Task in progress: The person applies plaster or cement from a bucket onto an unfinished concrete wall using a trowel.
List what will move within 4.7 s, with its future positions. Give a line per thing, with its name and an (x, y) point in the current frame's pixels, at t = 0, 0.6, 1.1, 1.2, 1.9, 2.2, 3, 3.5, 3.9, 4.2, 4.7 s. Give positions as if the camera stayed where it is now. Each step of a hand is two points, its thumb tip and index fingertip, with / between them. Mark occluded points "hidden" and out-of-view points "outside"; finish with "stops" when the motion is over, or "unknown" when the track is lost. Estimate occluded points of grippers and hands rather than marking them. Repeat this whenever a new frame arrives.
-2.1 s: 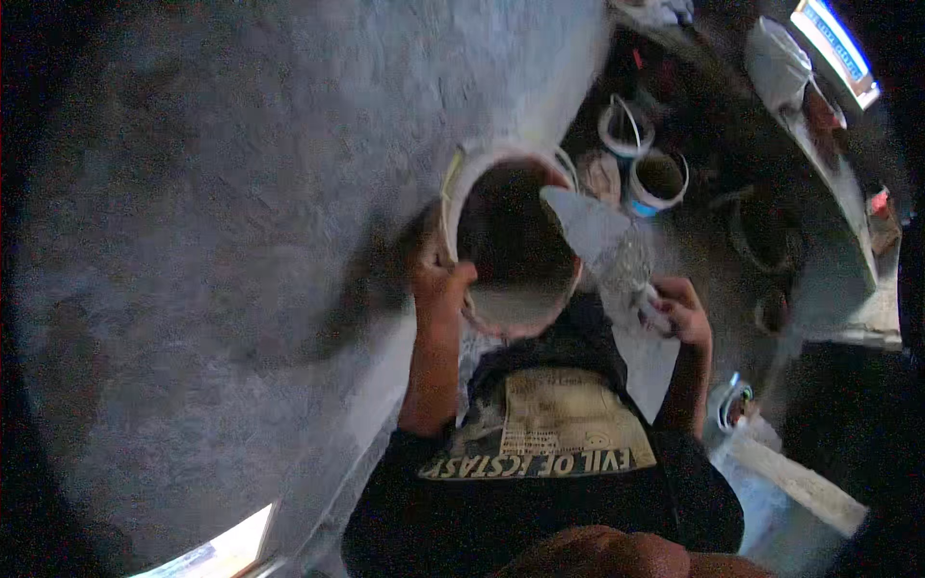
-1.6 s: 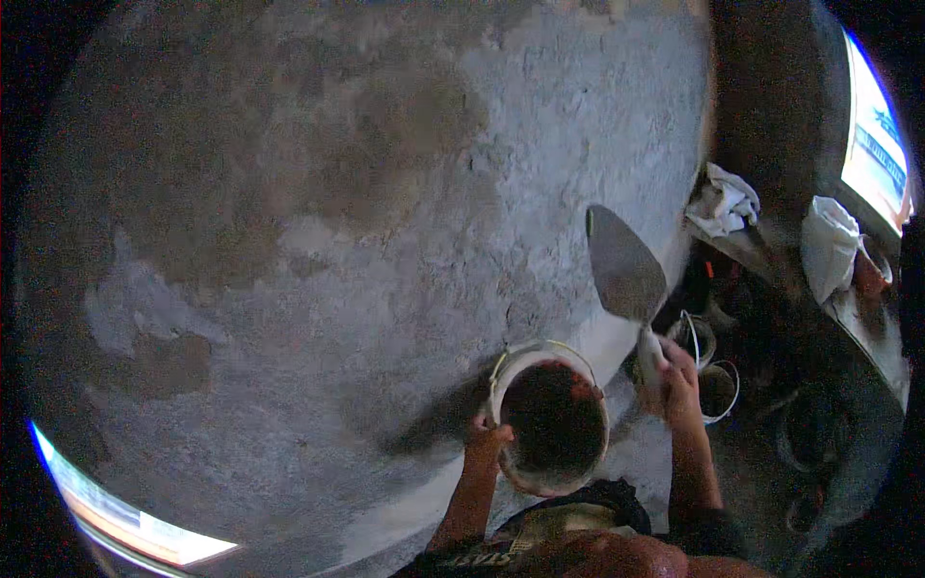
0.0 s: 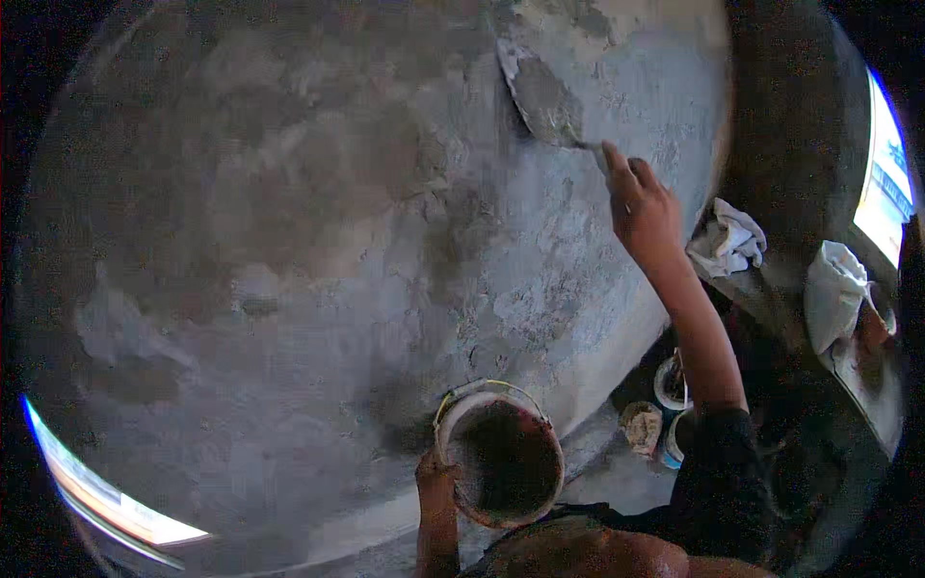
plaster-coated bucket with yellow handle: (500, 457) (499, 459) (500, 457) (498, 457) (498, 457) (500, 456) (501, 457) (500, 457) (504, 459) (507, 466) (511, 475)
pointed metal trowel: (552, 113) (486, 124) (552, 117) (560, 118) (564, 96) (465, 124) (550, 74) (573, 51) (469, 177) (534, 27) (382, 231)
left hand: (451, 460)/(441, 447) (450, 467)/(440, 454) (460, 464)/(449, 453) (460, 464)/(449, 454) (457, 462)/(451, 450) (461, 462)/(452, 450) (460, 464)/(452, 454) (458, 464)/(447, 451) (463, 467)/(444, 451) (468, 479)/(453, 466) (476, 492)/(465, 478)
right hand: (621, 188)/(612, 142) (577, 203)/(566, 151) (621, 192)/(609, 146) (628, 196)/(620, 150) (621, 180)/(612, 132) (555, 198)/(539, 153) (609, 163)/(603, 114) (613, 135)/(613, 94) (571, 230)/(545, 187) (589, 109)/(596, 77) (512, 199)/(496, 173)

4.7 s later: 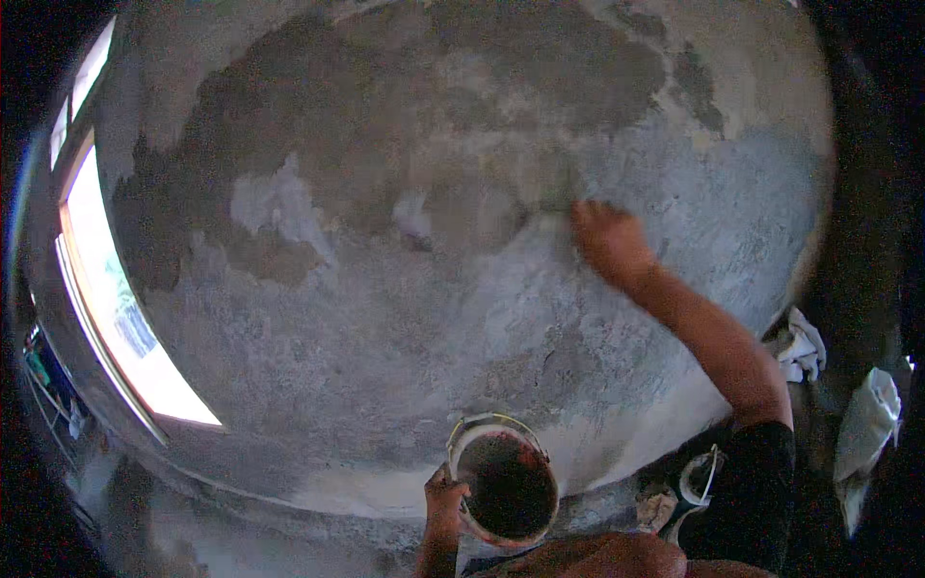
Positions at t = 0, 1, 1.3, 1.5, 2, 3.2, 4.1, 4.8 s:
plaster-coated bucket with yellow handle: (503, 483) (444, 492) (434, 500) (433, 500) (408, 501) (383, 503) (339, 518) (335, 502)
pointed metal trowel: (480, 220) (437, 282) (440, 107) (387, 225) (322, 54) (306, 118) (268, 229) (256, 287)
left hand: (465, 483)/(462, 467) (412, 486)/(414, 463) (405, 490)/(407, 466) (404, 491)/(407, 467) (380, 496)/(381, 471) (359, 501)/(359, 483) (314, 511)/(316, 497) (318, 490)/(324, 487)
right hand: (590, 229)/(582, 203) (522, 296)/(518, 275) (506, 191)/(511, 158) (468, 259)/(461, 234) (384, 77)/(374, 49) (374, 166)/(368, 126) (322, 252)/(316, 226) (283, 320)/(276, 309)

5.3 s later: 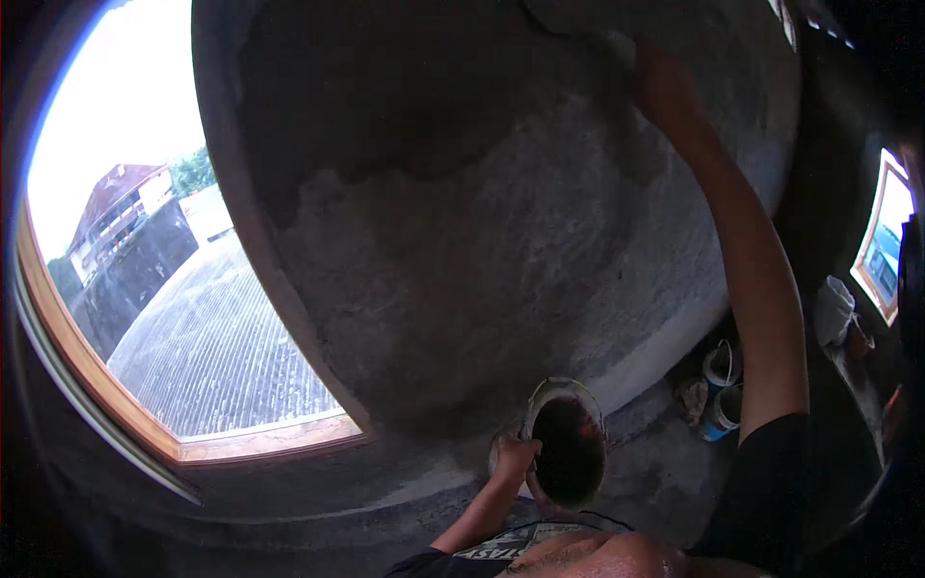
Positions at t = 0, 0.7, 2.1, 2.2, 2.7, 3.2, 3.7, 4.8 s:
plaster-coated bucket with yellow handle: (564, 445) (541, 451) (528, 458) (529, 457) (527, 459) (534, 458) (563, 464) (713, 483)
pointed metal trowel: (575, 17) (494, 157) (353, 226) (367, 290) (351, 106) (532, 332) hidden hidden
left hand: (537, 443)/(533, 448) (515, 451)/(512, 437) (504, 459)/(502, 443) (505, 459)/(504, 443) (504, 458)/(503, 443) (505, 461)/(505, 448) (534, 454)/(533, 446) (695, 461)/(698, 446)
right hand: (632, 76)/(640, 46) (584, 189)/(582, 167) (460, 211)/(456, 202) (465, 257)/(460, 250) (493, 122)/(491, 102) (602, 348)/(605, 326) (637, 512)/(651, 515) (697, 531)/(686, 530)

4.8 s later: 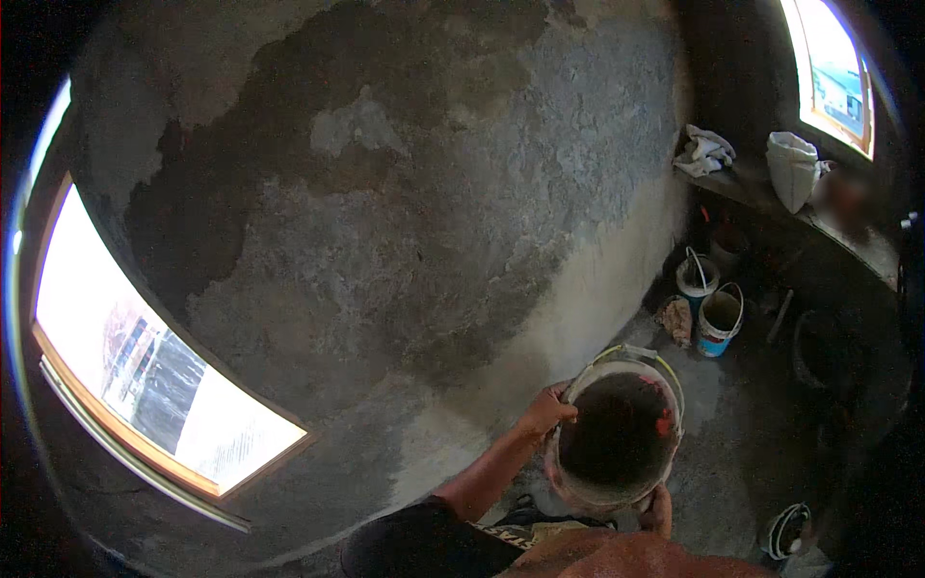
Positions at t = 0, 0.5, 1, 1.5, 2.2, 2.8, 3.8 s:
plaster-coated bucket with yellow handle: (616, 433) (631, 430) (627, 429) (619, 414) (588, 415) (602, 438) (574, 430)
pointed metal trowel: hidden (721, 434) (685, 461) (677, 462) (582, 456) (589, 480) (655, 435)
left hand: (576, 412)/(584, 394) (589, 407)/(590, 391) (593, 399)/(588, 382) (572, 416)/(556, 409) (538, 410)/(542, 388) (558, 450)/(582, 429) (523, 431)/(519, 413)
right hand: (655, 481)/(643, 481) (692, 470)/(677, 463) (663, 474)/(665, 469) (656, 468)/(657, 469) (640, 513)/(647, 481) (606, 498)/(606, 481) (684, 487)/(670, 483)

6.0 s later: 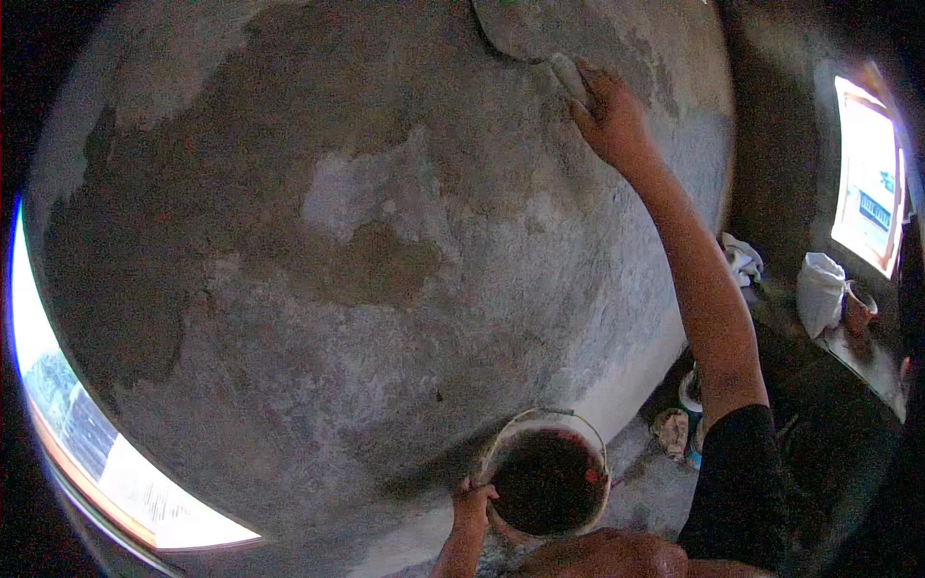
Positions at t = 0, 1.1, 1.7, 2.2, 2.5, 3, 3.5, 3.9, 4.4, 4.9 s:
pointed metal trowel: (520, 32) (516, 46) (532, 36) (529, 31) (519, 32) (525, 33) (522, 29) (558, 46) (515, 45) (521, 37)
right hand: (580, 101)/(586, 63) (588, 114)/(586, 71) (606, 94)/(596, 56) (587, 91)/(588, 53) (593, 98)/(597, 57) (578, 100)/(587, 62) (585, 98)/(585, 55) (623, 111)/(613, 69) (579, 120)/(580, 78) (595, 99)/(584, 56)

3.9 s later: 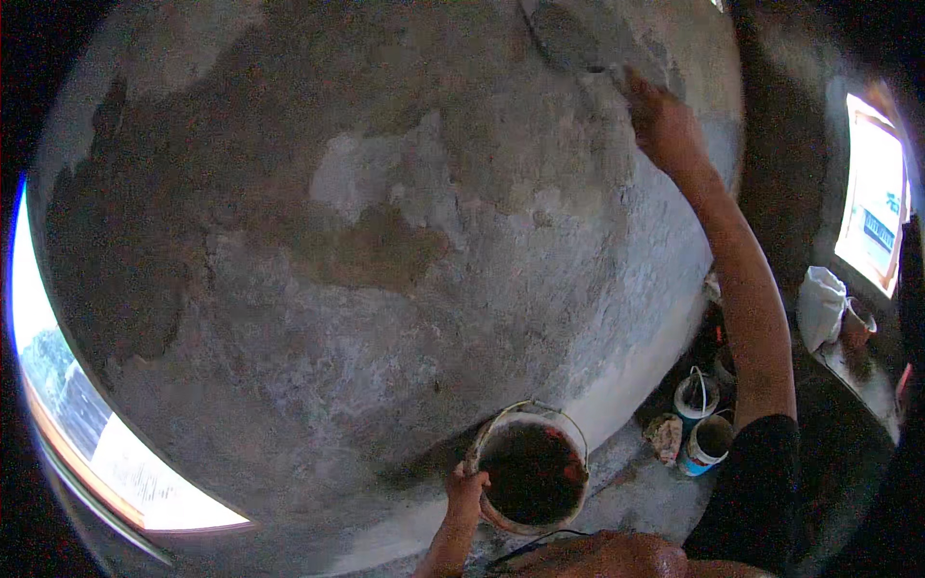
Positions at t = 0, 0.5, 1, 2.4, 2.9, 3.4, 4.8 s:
pointed metal trowel: (571, 42) (527, 38) (534, 31) (567, 43) (526, 12) (551, 14) (527, 45)
right hand: (634, 111)/(625, 68) (589, 117)/(591, 75) (606, 97)/(597, 54) (619, 112)/(611, 68) (575, 78)/(575, 32) (601, 84)/(604, 38) (588, 126)/(583, 76)

